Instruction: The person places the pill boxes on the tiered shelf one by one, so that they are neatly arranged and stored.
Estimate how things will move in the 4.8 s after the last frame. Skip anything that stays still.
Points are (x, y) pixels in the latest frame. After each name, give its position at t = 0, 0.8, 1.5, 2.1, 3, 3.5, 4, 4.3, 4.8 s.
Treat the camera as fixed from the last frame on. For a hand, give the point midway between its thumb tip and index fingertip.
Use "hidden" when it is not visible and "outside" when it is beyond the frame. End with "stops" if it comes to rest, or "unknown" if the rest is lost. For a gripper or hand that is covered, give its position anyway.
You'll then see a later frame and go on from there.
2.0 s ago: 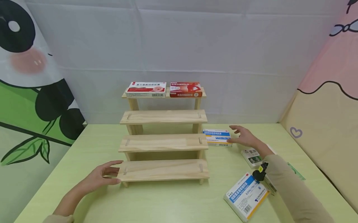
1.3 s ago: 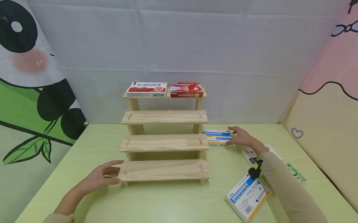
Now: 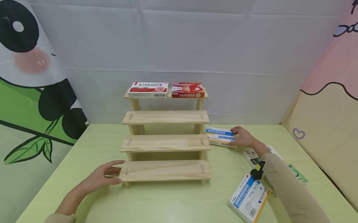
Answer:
blue and white pill box: (220, 136) (227, 128) (234, 113) (231, 111) (217, 114) (205, 116) (194, 117) (190, 118) (178, 118)
right hand: (224, 137) (232, 129) (240, 115) (238, 113) (225, 114) (211, 116) (201, 117) (197, 118) (186, 117)

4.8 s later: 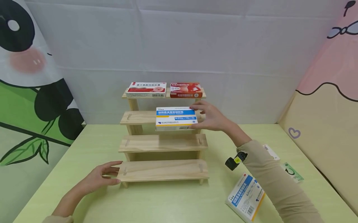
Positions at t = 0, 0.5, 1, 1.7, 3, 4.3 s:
blue and white pill box: (176, 118) (169, 118) (160, 116) (147, 117) (143, 116) (142, 116)
right hand: (185, 117) (177, 117) (168, 116) (157, 116) (152, 115) (169, 120)

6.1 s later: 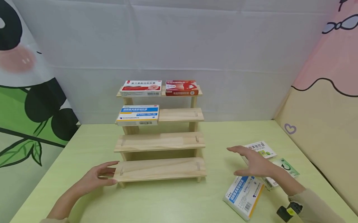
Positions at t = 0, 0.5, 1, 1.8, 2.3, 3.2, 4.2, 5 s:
blue and white pill box: (244, 196) (244, 196) (245, 193) (239, 187) (237, 184) (236, 181) (237, 179) (230, 161)
right hand: (225, 160) (239, 176) (244, 183) (241, 182) (238, 181) (238, 180) (239, 176) (234, 160)

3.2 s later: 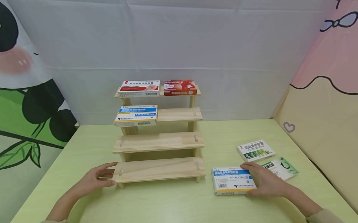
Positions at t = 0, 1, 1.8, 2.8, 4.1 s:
blue and white pill box: (234, 181) (235, 177) (228, 161) (213, 143) (194, 122)
right hand: (237, 179) (238, 175) (233, 159) (218, 142) (201, 122)

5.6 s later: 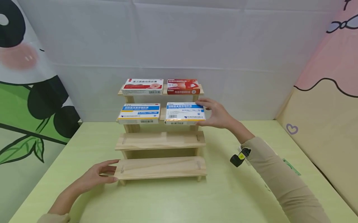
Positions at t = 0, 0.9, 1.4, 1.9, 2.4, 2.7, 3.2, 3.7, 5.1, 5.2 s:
right hand: (191, 113) (189, 113) (189, 113) (189, 113) (189, 113) (192, 114) (209, 118) (226, 125) (256, 147) (255, 148)

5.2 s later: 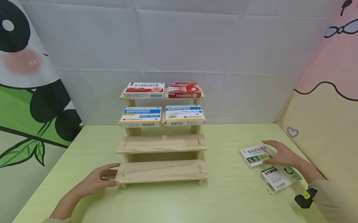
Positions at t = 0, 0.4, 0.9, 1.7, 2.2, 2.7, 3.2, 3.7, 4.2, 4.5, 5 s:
white pill box with green picture strip: (257, 155) (259, 156) (259, 154) (255, 153) (254, 151) (252, 149) (251, 143) (247, 142) (239, 140) (236, 142) (222, 143)
right hand: (257, 151) (254, 153) (252, 155) (254, 155) (253, 153) (251, 152) (249, 146) unknown

